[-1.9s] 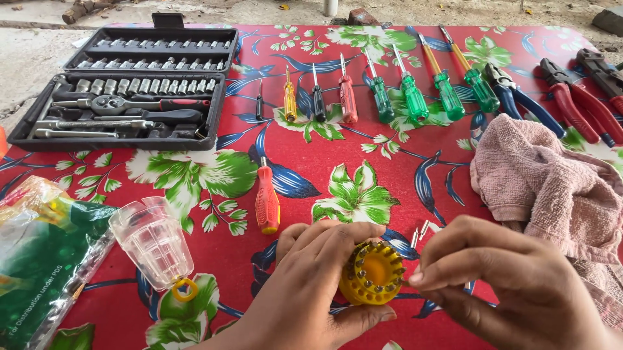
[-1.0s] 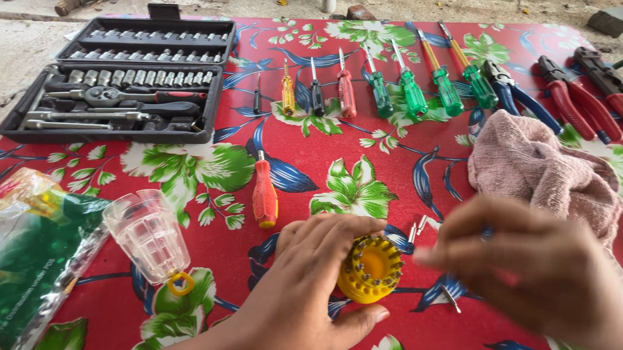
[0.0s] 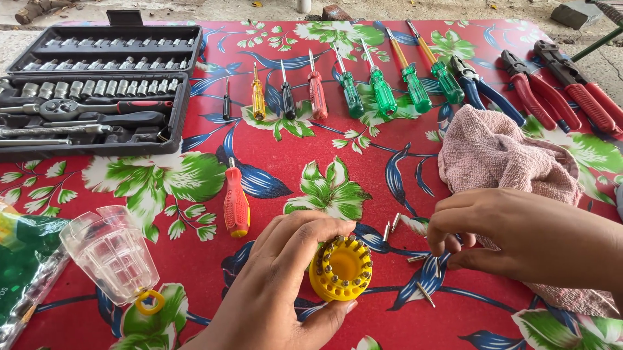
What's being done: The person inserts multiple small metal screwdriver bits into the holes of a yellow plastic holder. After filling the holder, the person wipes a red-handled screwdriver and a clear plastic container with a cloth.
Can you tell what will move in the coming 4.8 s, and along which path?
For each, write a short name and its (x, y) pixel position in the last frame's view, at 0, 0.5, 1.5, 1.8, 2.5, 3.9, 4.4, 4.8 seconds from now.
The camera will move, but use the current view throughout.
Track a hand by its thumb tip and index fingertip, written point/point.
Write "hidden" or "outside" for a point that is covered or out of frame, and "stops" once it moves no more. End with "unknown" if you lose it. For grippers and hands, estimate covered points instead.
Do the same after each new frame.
small metal screwdriver bit: (437, 266) (411, 264) (393, 256) (393, 256) (393, 256) (393, 256) (393, 256) hidden
small metal screwdriver bit: (395, 222) (395, 222) (395, 222) (395, 222) (393, 226) (380, 257) hidden hidden
left hand: (344, 303)/(343, 227) (346, 303)/(344, 226) (349, 318)/(350, 230) (326, 311)/(349, 230) (343, 304)/(342, 227) (358, 310)/(348, 238) stops
right hand: (451, 266)/(439, 254) (424, 259)/(426, 256) (414, 247)/(402, 240) (412, 269)/(403, 261) (410, 239)/(392, 218) (389, 287)/(406, 269) (429, 228)/(422, 212) (400, 263)/(389, 255)

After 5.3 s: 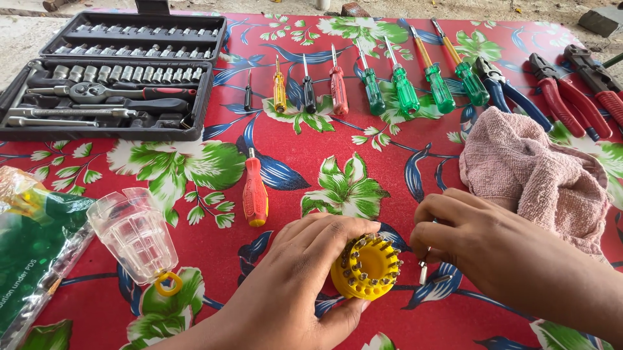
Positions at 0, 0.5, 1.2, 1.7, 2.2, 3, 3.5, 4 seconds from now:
small metal screwdriver bit: (422, 274) (422, 274) (422, 274) (422, 274) (417, 252) (415, 259) (392, 274) hidden
left hand: (361, 308)/(369, 226) (370, 301)/(364, 229) (372, 300)/(364, 227) (367, 296)/(357, 224) (368, 308)/(362, 224) (366, 294)/(360, 221) (368, 295)/(362, 222) (367, 296)/(360, 198)
right hand: (432, 263)/(422, 255) (442, 265)/(441, 251) (413, 290)/(417, 276) (434, 258)/(415, 246) (435, 250)/(423, 241) (440, 266)/(437, 252) (412, 288)/(412, 273) (416, 270)/(425, 256)

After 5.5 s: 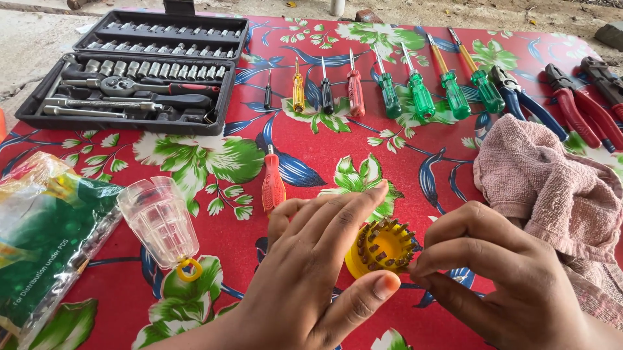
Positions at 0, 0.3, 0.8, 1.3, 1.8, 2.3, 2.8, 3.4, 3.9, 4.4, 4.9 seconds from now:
yellow plastic bit holder: (381, 250) (381, 248) (381, 247) (382, 247) (384, 251) (391, 249) (391, 249) (396, 253) (395, 254) (400, 257) (403, 251)
left hand: (393, 279)/(369, 186) (393, 277)/(374, 193) (390, 270)/(379, 198) (389, 269)/(379, 201) (368, 282)/(380, 199) (381, 287)/(379, 210) (383, 285)/(381, 208) (373, 291)/(412, 204) (375, 298)/(400, 212) (366, 299)/(407, 217) (315, 213)/(305, 174)
right hand: (424, 286)/(422, 265) (417, 282)/(420, 268) (417, 276)/(426, 258) (411, 287)/(420, 266) (458, 279)/(447, 277) (476, 294)/(472, 276) (484, 246)/(479, 235) (466, 254)/(458, 245) (434, 279)/(441, 258) (438, 290)/(435, 274) (460, 265)/(467, 245)

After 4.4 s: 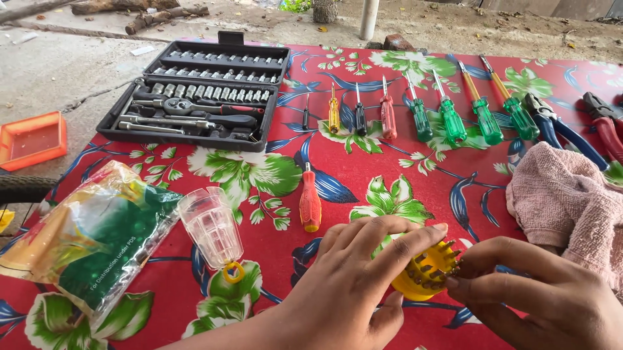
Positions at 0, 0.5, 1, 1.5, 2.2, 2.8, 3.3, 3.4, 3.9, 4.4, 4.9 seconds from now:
yellow plastic bit holder: (425, 269) (428, 264) (387, 240) stops
red and yellow screwdriver handle: (310, 200) (310, 200) (321, 184) (381, 210) (555, 321) (489, 299) (452, 287) (452, 285) (472, 266) (486, 310) (507, 346)
pink cloth: (569, 204) (569, 204) (569, 204) outside outside outside (601, 255) (599, 257) (605, 252) (591, 255) (574, 273)
left hand: (393, 304)/(434, 229) (350, 222)/(343, 187) (323, 226)/(314, 198) (382, 219)/(362, 183) (543, 344)/(528, 292) (458, 278)/(465, 296) (471, 283)/(460, 278) (464, 281)/(458, 282) (491, 298)/(466, 259) (512, 340)/(479, 292) outside/(502, 326)
right hand: (462, 303)/(460, 286) (485, 281)/(492, 261) (445, 325)/(416, 278) (500, 235)/(504, 196) (549, 211)/(552, 194) (498, 310)/(475, 263) (495, 319)/(463, 261) (494, 321)/(470, 272) (493, 290)/(485, 243) (508, 309)/(486, 261) outside/(512, 301)

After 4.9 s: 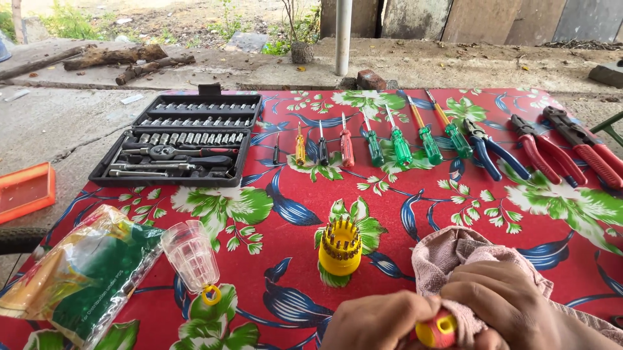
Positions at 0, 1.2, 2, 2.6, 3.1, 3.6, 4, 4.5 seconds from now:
yellow plastic bit holder: (340, 249) (340, 249) (340, 249) (340, 249) (340, 249) (347, 247) (295, 200) (275, 199)
red and yellow screwdriver handle: (437, 330) (419, 291) (437, 323) (322, 201) (367, 223) (350, 234) (288, 178) (271, 173)
pink cloth: (467, 261) (471, 253) (466, 265) (457, 267) (457, 278) (466, 287) (461, 286) (449, 283)
left hand: (448, 332)/(425, 311) (441, 308)/(410, 272) (442, 337)/(438, 299) (341, 211)/(329, 186) (395, 253)/(371, 175) (390, 281)/(357, 167) (314, 211)/(290, 133) (236, 274)/(232, 187)
right hand: (481, 336)/(450, 294) (501, 227)/(468, 229) (484, 308)/(484, 289) (473, 258)/(467, 242) (464, 270)/(457, 254) (463, 271)/(456, 257) (461, 270)/(453, 255) (457, 270)/(451, 253)

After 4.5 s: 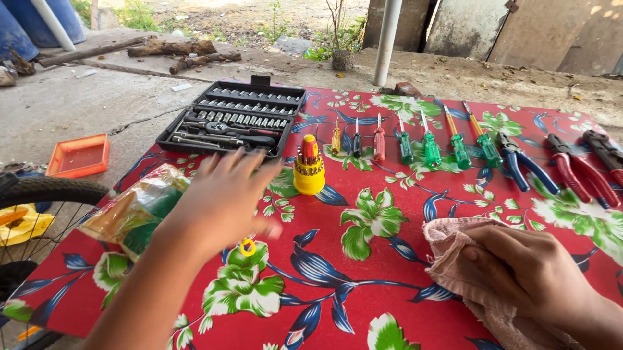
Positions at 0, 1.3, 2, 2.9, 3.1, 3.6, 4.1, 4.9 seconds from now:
pink cloth: (465, 262) (517, 240) (480, 240) (481, 267) (479, 265) (477, 266) (486, 275) (481, 271)
clear plastic cover with yellow ring: (243, 241) (428, 234) (435, 243) (439, 245) (423, 235) (431, 241) (434, 251) (435, 244)
left hand: (271, 235)/(277, 158) (431, 246)/(438, 231) (441, 259)/(435, 232) (435, 256)/(443, 230) (410, 228)/(418, 220) (421, 237)/(432, 228) (428, 239)/(444, 225) (436, 237)/(442, 216)
right hand: (473, 256)/(469, 241) (446, 259)/(457, 223) (444, 255)/(460, 241) (465, 258)/(469, 232) (451, 255)/(451, 236) (458, 241)/(460, 226) (457, 239)/(459, 224) (453, 236)/(455, 224)

